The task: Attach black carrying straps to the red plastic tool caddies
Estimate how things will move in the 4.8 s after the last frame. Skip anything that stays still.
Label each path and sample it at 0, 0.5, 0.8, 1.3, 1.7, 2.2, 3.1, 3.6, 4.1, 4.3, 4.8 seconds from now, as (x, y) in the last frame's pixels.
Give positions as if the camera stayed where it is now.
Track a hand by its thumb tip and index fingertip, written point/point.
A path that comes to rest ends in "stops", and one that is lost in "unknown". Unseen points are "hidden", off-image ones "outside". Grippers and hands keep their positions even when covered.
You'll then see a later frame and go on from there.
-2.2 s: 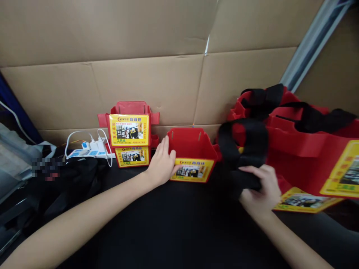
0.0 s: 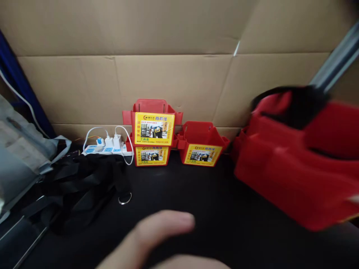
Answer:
red plastic tool caddy: hidden (192, 173) (182, 183) (186, 180) stops
black carrying strap: (266, 144) (180, 158) (182, 160) (180, 152) (184, 147) (181, 141) (191, 160) (187, 161) (190, 165) (190, 166) (184, 161)

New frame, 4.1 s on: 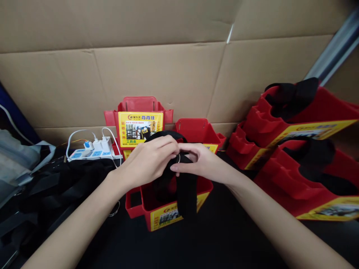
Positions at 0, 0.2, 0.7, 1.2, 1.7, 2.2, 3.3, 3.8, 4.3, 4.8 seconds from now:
red plastic tool caddy: (170, 191) (170, 191) (170, 191) (170, 191) (170, 191) (170, 191) (170, 191) (179, 191) (175, 188) (171, 195)
black carrying strap: (178, 170) (179, 170) (171, 166) (166, 151) (177, 144) (173, 153) (204, 147) (198, 156) (191, 169) (213, 193)
left hand: (171, 154)/(177, 157) (168, 151)/(174, 154) (158, 145)/(163, 148) (133, 122)/(132, 122) (183, 163)/(176, 148) (179, 171)/(169, 163) (147, 153)/(133, 166) (160, 180)/(165, 184) (147, 156)/(148, 153) (141, 155)/(146, 157)
right hand: (172, 166)/(170, 158) (172, 163)/(171, 160) (175, 160)/(171, 152) (190, 167)/(193, 170) (184, 149)/(198, 148) (194, 153)/(188, 146) (241, 116)/(248, 114) (213, 124)/(216, 123) (159, 168)/(156, 159) (261, 210)/(234, 201)

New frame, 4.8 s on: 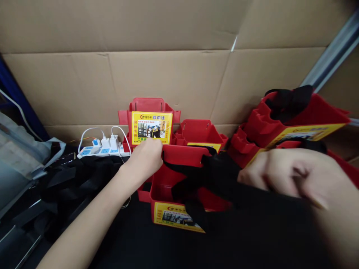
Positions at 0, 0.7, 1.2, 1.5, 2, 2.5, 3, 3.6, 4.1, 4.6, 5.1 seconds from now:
red plastic tool caddy: (184, 187) (182, 186) (184, 186) (179, 187) (178, 188) (169, 194) (167, 195) (167, 195) (166, 195) (165, 194) (164, 197)
black carrying strap: (224, 183) (235, 166) (244, 151) (194, 177) (201, 198) (191, 182) (194, 179) (211, 179) (206, 179) (204, 182) (208, 185)
left hand: (153, 152)/(157, 154) (154, 151)/(154, 149) (155, 152)/(154, 151) (155, 153)/(153, 153) (154, 156)/(151, 154) (144, 158)/(143, 156) (143, 159)/(142, 157) stops

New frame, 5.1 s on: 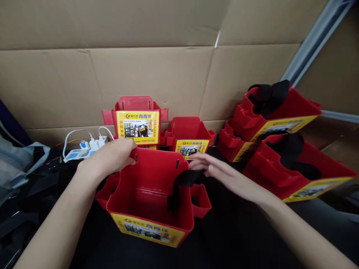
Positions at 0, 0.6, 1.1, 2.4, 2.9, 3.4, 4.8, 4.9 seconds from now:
red plastic tool caddy: (153, 196) (153, 196) (262, 162) (196, 115) stops
black carrying strap: (194, 181) (221, 172) hidden (221, 209) (219, 207) (73, 182) (70, 177) hidden
red plastic tool caddy: (295, 169) (295, 169) (295, 169) (295, 169) (295, 169) (257, 192) (179, 187) (179, 187)
black carrying strap: (289, 152) (289, 152) (289, 152) (289, 152) (289, 152) (253, 160) (164, 153) (166, 155)
left hand: (131, 159)/(128, 158) (133, 166)/(132, 154) (206, 173)/(195, 175) (241, 208)/(225, 156) (210, 210)/(211, 207) (58, 173)/(58, 169) (154, 129)/(144, 124) (147, 120)/(140, 120)
right hand: (202, 164)/(188, 158) (230, 170)/(223, 172) (215, 211)/(205, 186) (217, 212)/(206, 195) unknown

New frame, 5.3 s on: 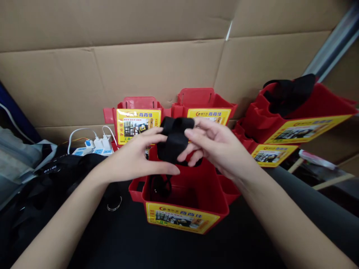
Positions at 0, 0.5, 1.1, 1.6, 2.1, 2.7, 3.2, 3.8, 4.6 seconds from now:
black carrying strap: (175, 142) (152, 136) (167, 141) (174, 146) (168, 146) (152, 152) (175, 155) (179, 156) (169, 155)
left hand: (178, 171)/(180, 149) (146, 109)/(144, 126) (167, 152)/(173, 149) (166, 151)/(171, 152) (152, 137)/(158, 133) (115, 135)/(101, 143) (165, 157)/(173, 144) (166, 153)/(159, 158) (141, 129)/(141, 126)
right hand: (185, 128)/(183, 130) (158, 180)/(156, 154) (171, 164)/(169, 171) (169, 161)/(161, 132) (183, 151)/(177, 147) (191, 155)/(180, 155) (191, 150)/(185, 160) (177, 142)/(180, 137) (183, 164)/(185, 170)

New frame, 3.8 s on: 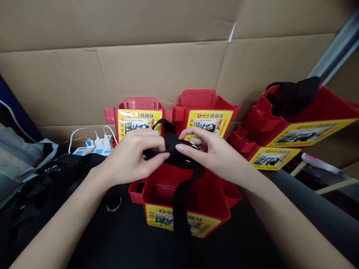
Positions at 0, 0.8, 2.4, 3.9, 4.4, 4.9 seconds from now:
black carrying strap: (179, 157) (170, 156) (181, 183) (156, 173) (192, 163) (223, 154)
left hand: (167, 154)/(160, 159) (142, 129)/(142, 127) (166, 163)/(196, 168) (144, 150)/(145, 156) (151, 152)/(146, 156) (152, 154)/(146, 158)
right hand: (179, 144)/(182, 139) (184, 166)/(187, 172) unknown

